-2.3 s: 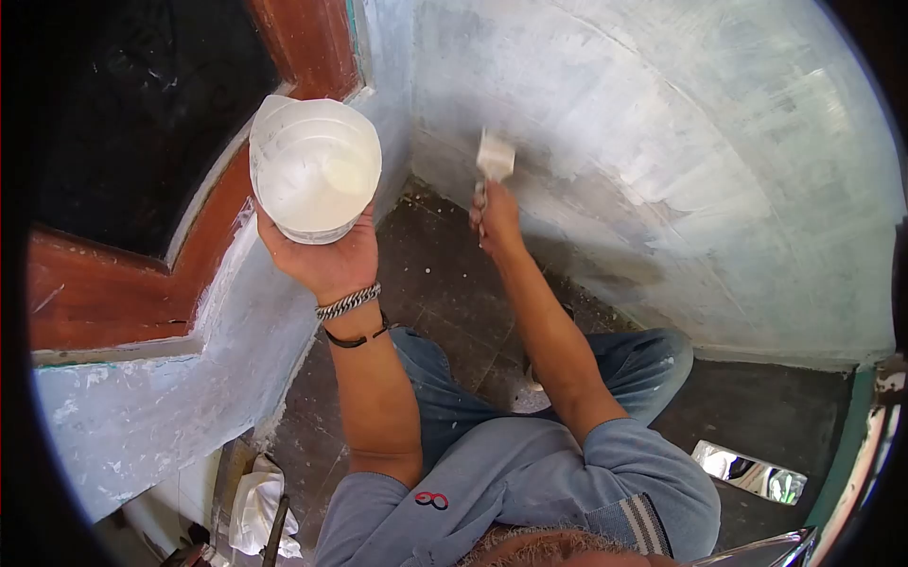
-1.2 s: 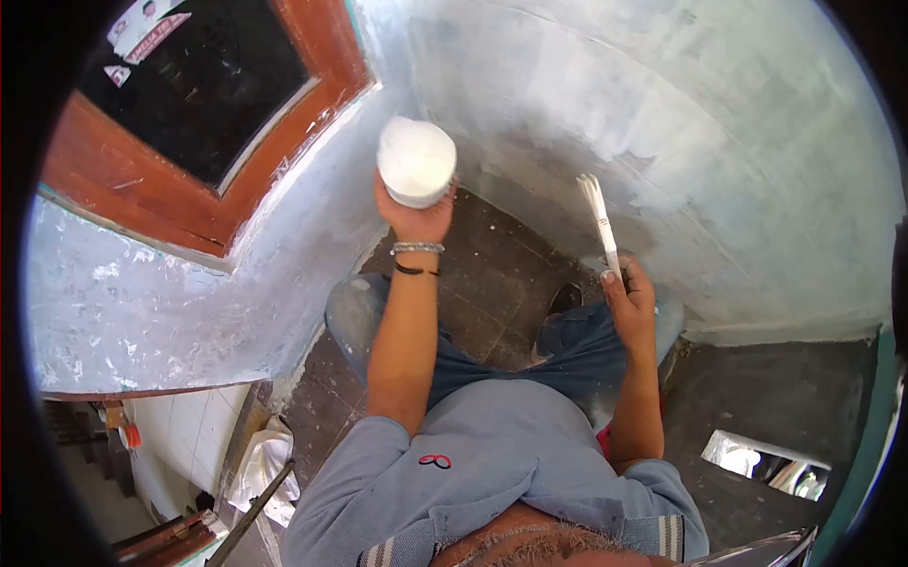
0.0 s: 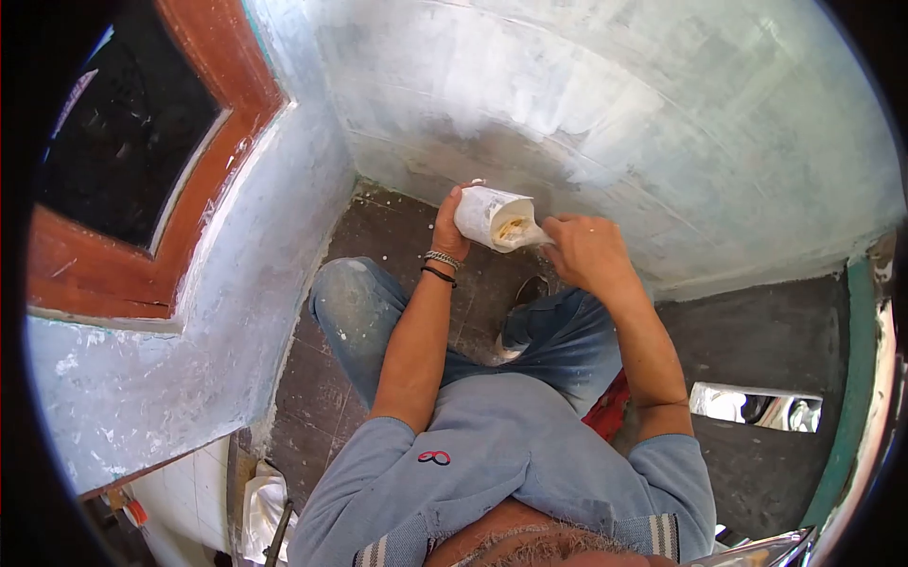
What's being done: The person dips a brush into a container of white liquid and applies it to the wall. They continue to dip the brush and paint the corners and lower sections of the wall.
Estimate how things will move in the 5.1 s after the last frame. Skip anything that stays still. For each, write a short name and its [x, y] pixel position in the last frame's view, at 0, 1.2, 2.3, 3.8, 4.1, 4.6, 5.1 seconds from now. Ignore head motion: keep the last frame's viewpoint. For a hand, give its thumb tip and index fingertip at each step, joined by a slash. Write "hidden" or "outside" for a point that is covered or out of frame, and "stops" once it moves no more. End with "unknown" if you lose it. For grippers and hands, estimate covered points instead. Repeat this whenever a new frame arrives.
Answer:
white plastic paint container: [491, 218] [459, 205] [440, 197] [252, 143] [261, 137] [260, 138] [268, 134]
flat paintbrush: [519, 231] [514, 225] [522, 194] [533, 184] [582, 139] [541, 201] [551, 214]
left hand: [453, 188]/[479, 183] [422, 195]/[449, 187] [400, 201]/[427, 189] [222, 166]/[247, 132] [232, 159]/[255, 126] [229, 161]/[252, 128] [237, 157]/[261, 125]
right hand: [548, 248]/[557, 237] [547, 256]/[553, 240] [530, 231]/[524, 228] [529, 198]/[526, 199] [592, 159]/[583, 157] [539, 214]/[534, 216] [551, 226]/[547, 228]

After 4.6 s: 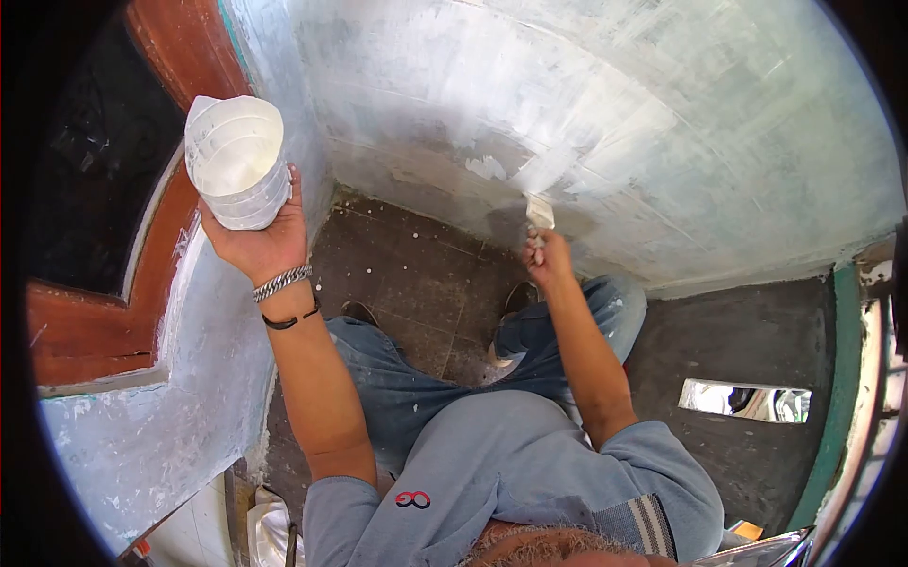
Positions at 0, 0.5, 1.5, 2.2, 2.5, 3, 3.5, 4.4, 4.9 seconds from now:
white plastic paint container: [237, 162] [246, 156] [240, 156] [247, 155] [257, 151] [251, 162] [252, 163] [241, 175] [241, 179]
flat paintbrush: [539, 214] [550, 228] [625, 149] [509, 170] [499, 181] [545, 155] [487, 172] [475, 189] [535, 130]
left hand: [202, 194]/[227, 148] [212, 188]/[237, 145] [206, 189]/[234, 143] [203, 193]/[228, 147] [203, 193]/[231, 146] [199, 201]/[221, 154] [196, 202]/[218, 156] [183, 223]/[205, 172] [182, 225]/[202, 175]
right hand: [538, 228]/[533, 230] [550, 239]/[546, 242] [648, 174]/[629, 168] [517, 174]/[509, 179] [510, 207]/[500, 209] [568, 185]/[548, 189] [487, 200]/[479, 203] [472, 205]/[464, 209] [553, 162]/[530, 162]

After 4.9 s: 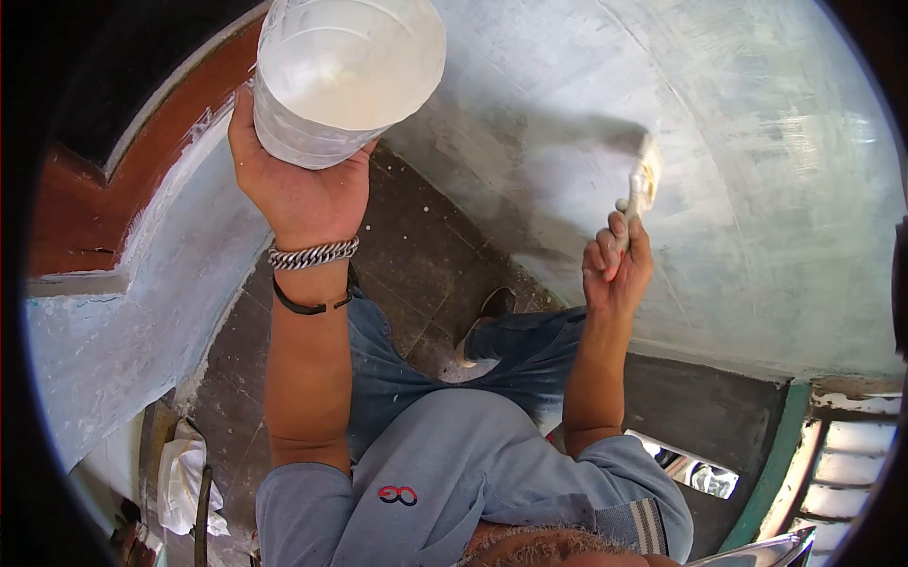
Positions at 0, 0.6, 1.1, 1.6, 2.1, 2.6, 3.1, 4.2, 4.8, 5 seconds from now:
flat paintbrush: [643, 184] [498, 221] [585, 190] [504, 213] [524, 144] [462, 179] [493, 118] [442, 158] [504, 175] [535, 151]
left hand: [240, 98]/[291, 47] [244, 93]/[297, 44] [234, 101]/[287, 49] [237, 98]/[289, 46] [219, 111]/[277, 57] [217, 114]/[281, 53] [214, 116]/[272, 55] [226, 111]/[283, 53] [232, 108]/[288, 51] [218, 115]/[273, 59]
right hand: [645, 219]/[625, 208] [495, 233]/[486, 237] [560, 213]/[550, 210] [502, 229]/[495, 230] [524, 161]/[515, 161] [453, 195]/[444, 202] [477, 152]/[465, 157] [438, 174]/[431, 183] [500, 186]/[492, 190] [528, 185]/[515, 191]

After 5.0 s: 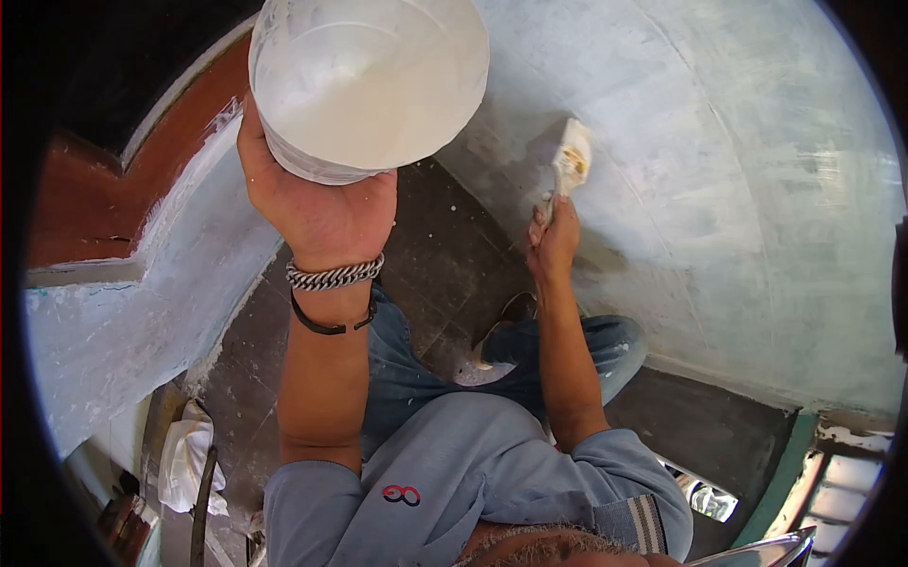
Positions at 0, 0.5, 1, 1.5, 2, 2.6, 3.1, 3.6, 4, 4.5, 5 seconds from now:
white plastic paint container: [366, 82] [377, 83] [383, 83] [377, 76] [349, 82] [318, 91] [333, 100] [320, 98] [332, 84] [345, 93] [299, 109]
flat paintbrush: [570, 162] [518, 184] [540, 190] [569, 197] [527, 189] [509, 88] [475, 107] [450, 119] [438, 77] [435, 88] [457, 112]
left hand: [241, 111]/[302, 53] [251, 105]/[319, 41] stops
right hand: [561, 196]/[547, 201] [511, 210]/[499, 218] [538, 206]/[526, 211] [556, 220]/[542, 224] [518, 212]/[506, 219] [483, 120]/[473, 126] [458, 113]/[452, 117] [431, 135]/[426, 142] [430, 113]/[431, 115] [429, 99]/[425, 104] [447, 131]/[439, 139]

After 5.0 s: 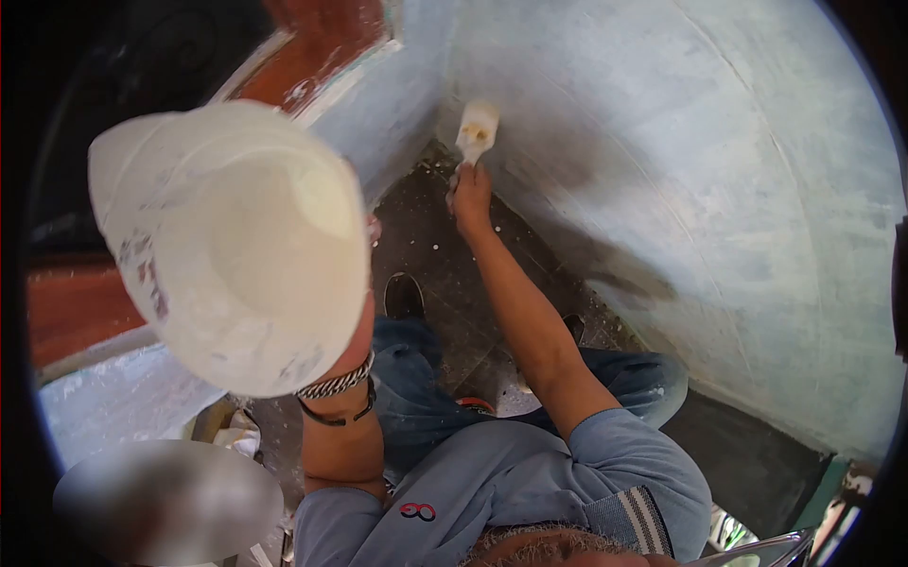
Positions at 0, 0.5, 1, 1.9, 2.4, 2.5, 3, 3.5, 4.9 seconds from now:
white plastic paint container: [234, 244] [321, 165] [547, 177] [652, 196] [689, 247] [696, 266] [661, 351] [653, 365] [650, 390]
flat paintbrush: [475, 136] [543, 201] [629, 281] [688, 318] [736, 369] [738, 399] [706, 465] [681, 477] [693, 471]
left hand: [229, 269]/[276, 170] [281, 202]/[384, 99] [438, 205]/[506, 128] [586, 191]/[627, 144] [674, 242]/[701, 218] [683, 255]/[710, 238] [652, 332]/[672, 328] [656, 337]/[671, 342] [660, 352]/[672, 358]
right hand: [466, 160]/[458, 169] [536, 230]/[527, 236] [614, 309]/[603, 310] [667, 336]/[655, 336] [707, 400]/[694, 398] [707, 433]/[698, 421] [681, 501]/[688, 483] [664, 509]/[671, 491] [689, 489]/[696, 490]

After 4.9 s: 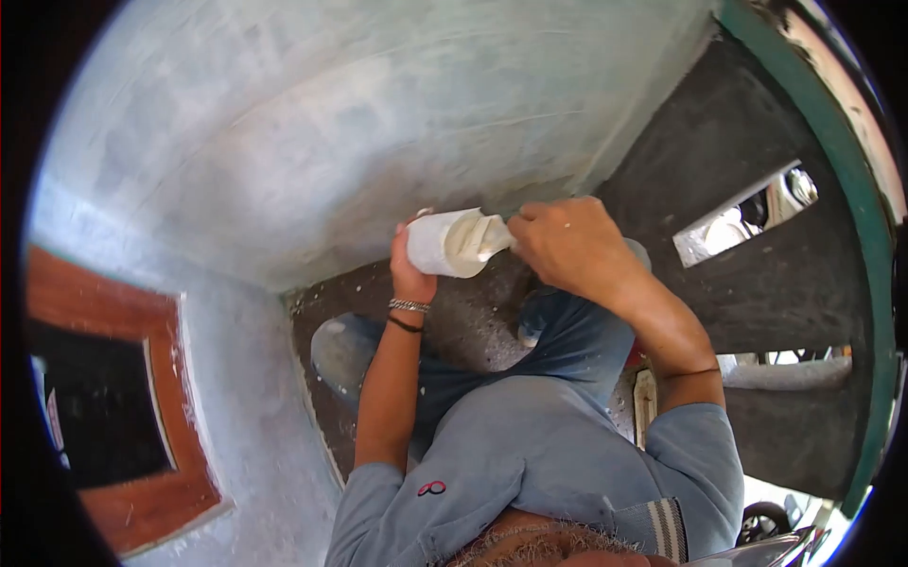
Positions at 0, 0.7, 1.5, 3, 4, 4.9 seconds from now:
white plastic paint container: [447, 244] [434, 234] [417, 232] [247, 322] [249, 320] [242, 327]
flat paintbrush: [490, 237] [483, 239] [501, 223] [603, 205] [620, 184] [607, 195]
left hand: [399, 226]/[424, 213] [387, 225]/[417, 210] [370, 231]/[400, 210] [247, 322]/[255, 298] [248, 321]/[255, 298] [243, 330]/[248, 306]
right hand: [523, 246]/[536, 237] [538, 240]/[540, 226] [558, 220]/[565, 242] [605, 220]/[602, 226] [615, 206]/[621, 199] [601, 214]/[605, 211]

